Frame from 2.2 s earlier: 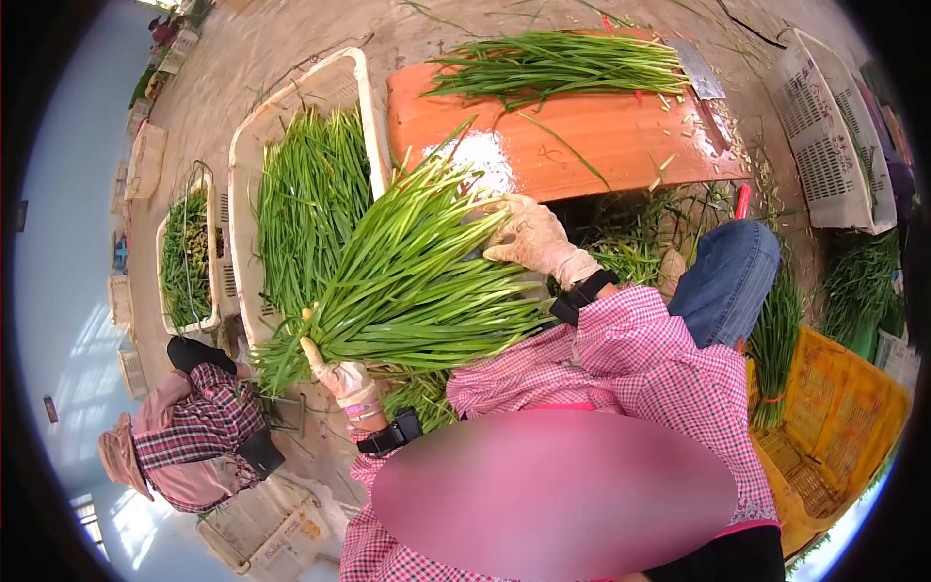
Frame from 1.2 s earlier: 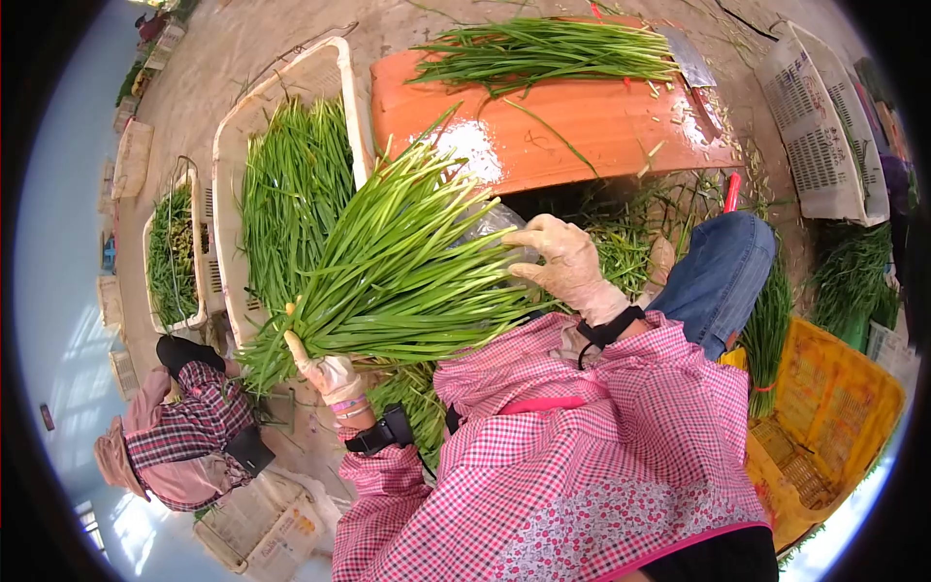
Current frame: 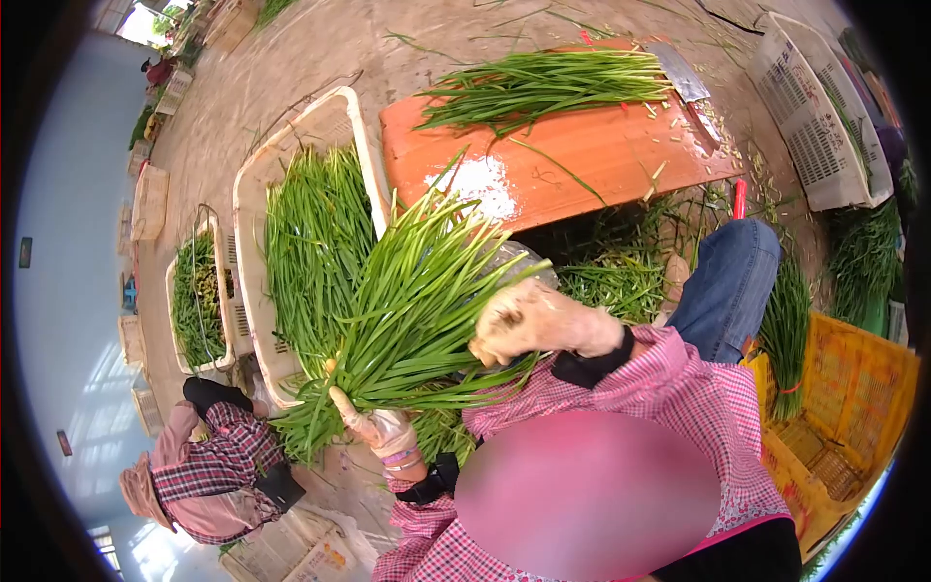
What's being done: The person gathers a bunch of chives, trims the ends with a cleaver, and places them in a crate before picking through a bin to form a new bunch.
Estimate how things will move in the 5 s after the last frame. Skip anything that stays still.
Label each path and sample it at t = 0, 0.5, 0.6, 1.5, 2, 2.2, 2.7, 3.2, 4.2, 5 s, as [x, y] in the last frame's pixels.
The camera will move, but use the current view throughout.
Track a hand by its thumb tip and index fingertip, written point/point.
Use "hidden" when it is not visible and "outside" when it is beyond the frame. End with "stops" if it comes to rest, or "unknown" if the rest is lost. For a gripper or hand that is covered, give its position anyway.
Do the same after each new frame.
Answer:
large bunch of green chives: [407, 323] [419, 314] [418, 314] [395, 297] [411, 319] [410, 317] [406, 315] [416, 316] [397, 317] [412, 316]
left hand: [332, 395]/[332, 360] [335, 392]/[339, 362] [337, 388]/[341, 359] [351, 390]/[335, 374] [346, 392]/[341, 370] [357, 388]/[341, 372] [355, 386]/[337, 370] [339, 386]/[341, 361] [351, 390]/[342, 373] [336, 381]/[340, 359]
right hand: [493, 336]/[492, 336] [572, 264]/[573, 276] [566, 235]/[570, 234] [478, 77]/[478, 84] [445, 116]/[460, 120] [442, 124]/[463, 123] [410, 108]/[416, 113] [584, 267]/[594, 268] [365, 129]/[369, 127] [539, 220]/[533, 206]

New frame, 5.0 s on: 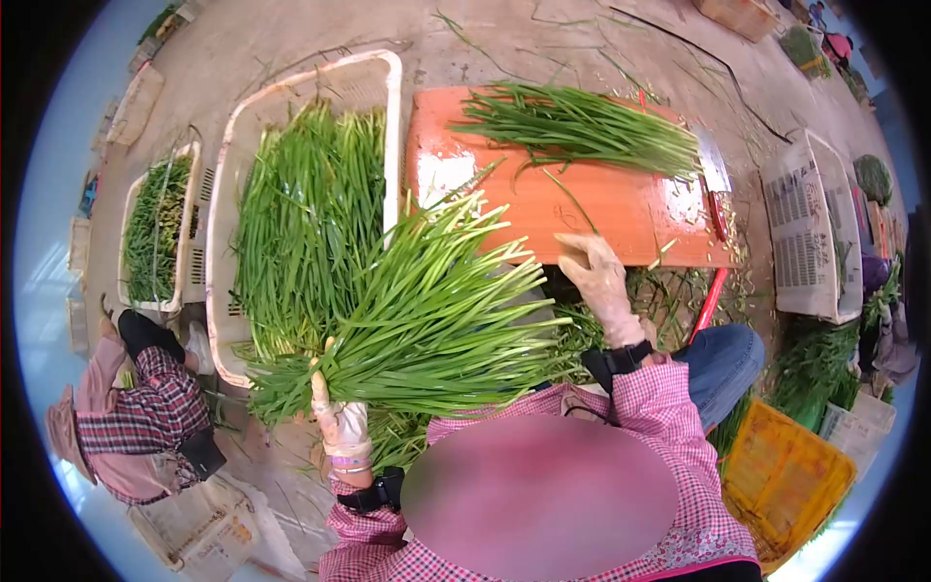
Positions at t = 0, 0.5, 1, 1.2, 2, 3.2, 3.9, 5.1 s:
large bunch of green chives: [410, 327] [403, 338] [409, 336] [415, 333] [418, 345] [408, 368] [399, 382] [389, 394]
left hand: [313, 380]/[320, 354] [321, 390]/[331, 357] [322, 390]/[321, 365] [325, 390]/[325, 368] [334, 422]/[333, 400] [300, 393]/[315, 366] [299, 398]/[302, 378] [300, 416]/[302, 390]
right hand: [565, 267]/[564, 252] [420, 224]/[427, 214] [610, 231]/[597, 228] [607, 278]/[608, 268] [487, 195]/[487, 191] [569, 231]/[572, 218] [457, 250]/[428, 225] [389, 275]/[391, 268]

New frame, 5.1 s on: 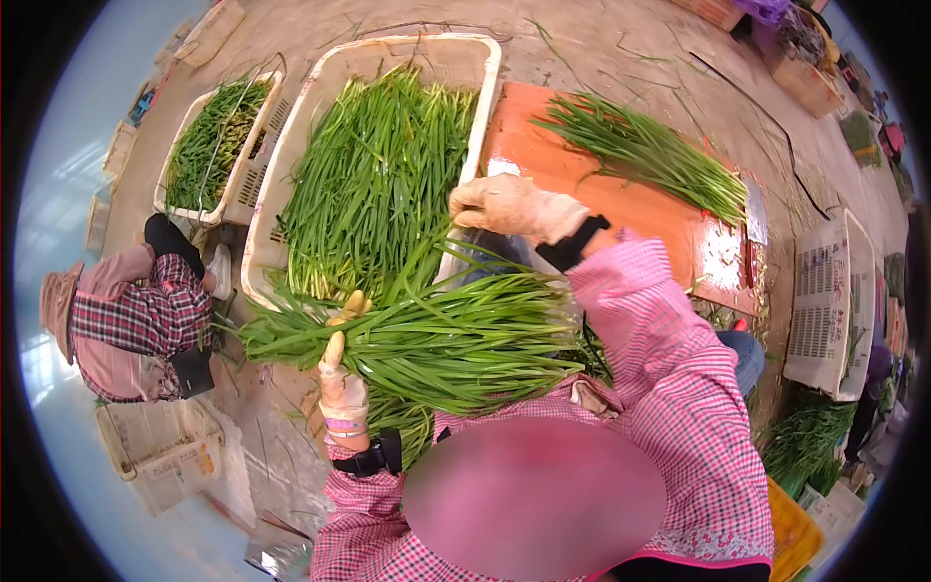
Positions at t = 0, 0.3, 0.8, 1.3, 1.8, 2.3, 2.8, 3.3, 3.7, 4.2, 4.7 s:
large bunch of green chives: [433, 338] [443, 326] [448, 323] [465, 319] [447, 311] [449, 308] [471, 312] [447, 301] [438, 308] [414, 333] [600, 244]
left hand: [337, 338]/[345, 313] [335, 326]/[347, 308] [334, 323]/[349, 303] [339, 323]/[355, 302] [346, 321]/[365, 307] [345, 324]/[358, 310] [345, 327]/[357, 312] [345, 327]/[356, 311] [336, 316]/[351, 299] [343, 324]/[359, 291] [432, 245]/[460, 162]
right hand: [463, 228]/[465, 222] [574, 261]/[560, 251] [621, 289]/[615, 290] [570, 334]/[559, 322] [588, 301]/[580, 297] [613, 308]/[598, 304] [591, 321]/[586, 313] [597, 374]/[587, 359] [591, 379]/[583, 364] [456, 332]/[436, 210] [573, 264]/[566, 234]

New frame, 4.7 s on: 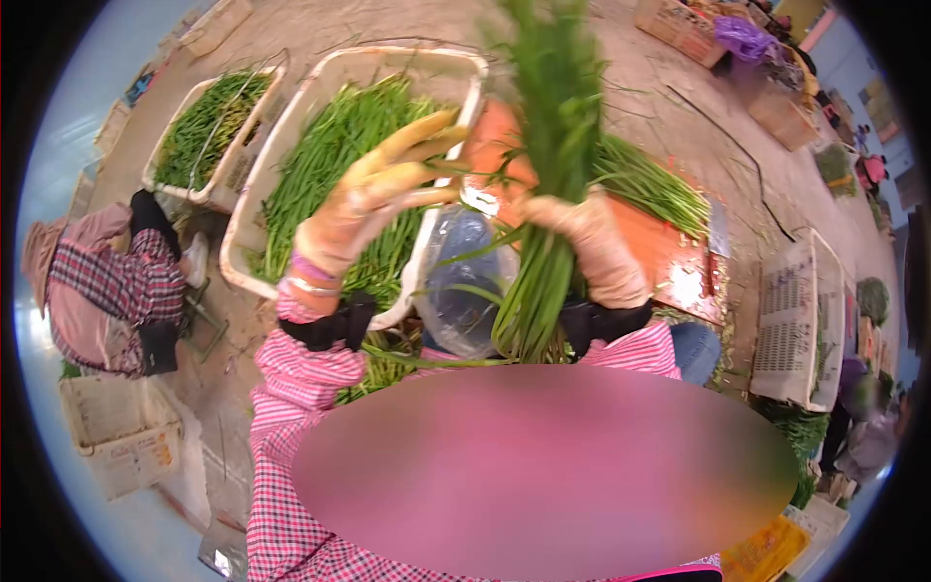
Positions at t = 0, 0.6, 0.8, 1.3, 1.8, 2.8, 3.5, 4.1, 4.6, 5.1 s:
large bunch of green chives: [553, 196] [602, 165] [548, 190] [536, 213] [539, 218] [546, 209] [567, 205] [559, 208] [544, 210] [537, 199]
left hand: [414, 168]/[441, 123] [615, 285]/[596, 226] [550, 243]/[567, 248] [534, 242]/[558, 247] [544, 239]/[563, 245] [538, 219]/[571, 227] [550, 215]/[579, 216] [551, 213]/[576, 217] [533, 224]/[559, 224] [553, 237]/[564, 241]
right hand: [529, 209]/[524, 191] [590, 134]/[582, 137] [540, 164]/[538, 160] [603, 250]/[601, 232] [569, 248]/[560, 243] [592, 250]/[614, 214] [619, 280]/[642, 279] [575, 286]/[569, 282] [749, 259]/[750, 248] [560, 280]/[559, 270]

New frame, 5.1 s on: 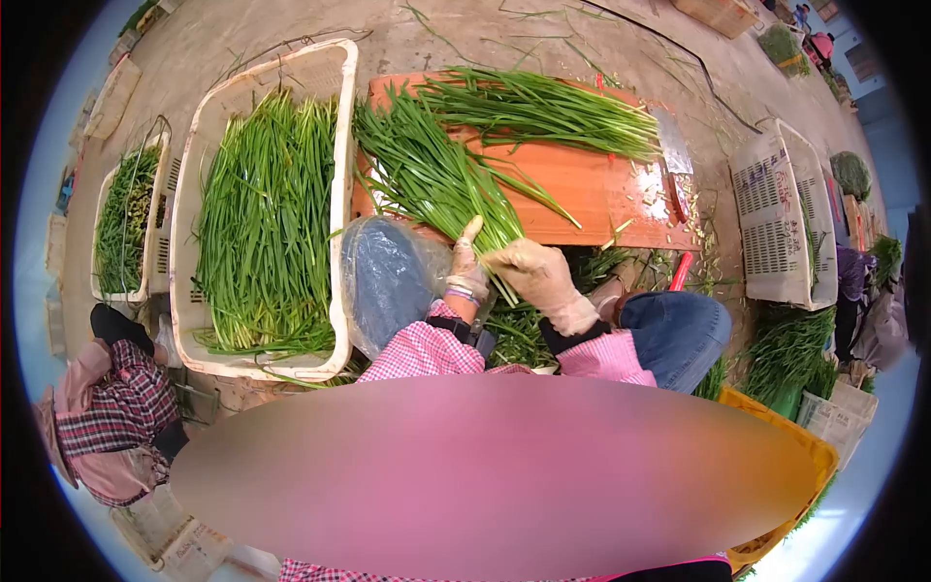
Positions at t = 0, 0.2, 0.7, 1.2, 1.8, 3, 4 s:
right hand: [494, 276]/[489, 266] [548, 349]/[539, 339] [469, 213]/[465, 205] [565, 327]/[561, 318] [494, 275]/[498, 266] [483, 211]/[475, 194] [502, 201]/[514, 192]

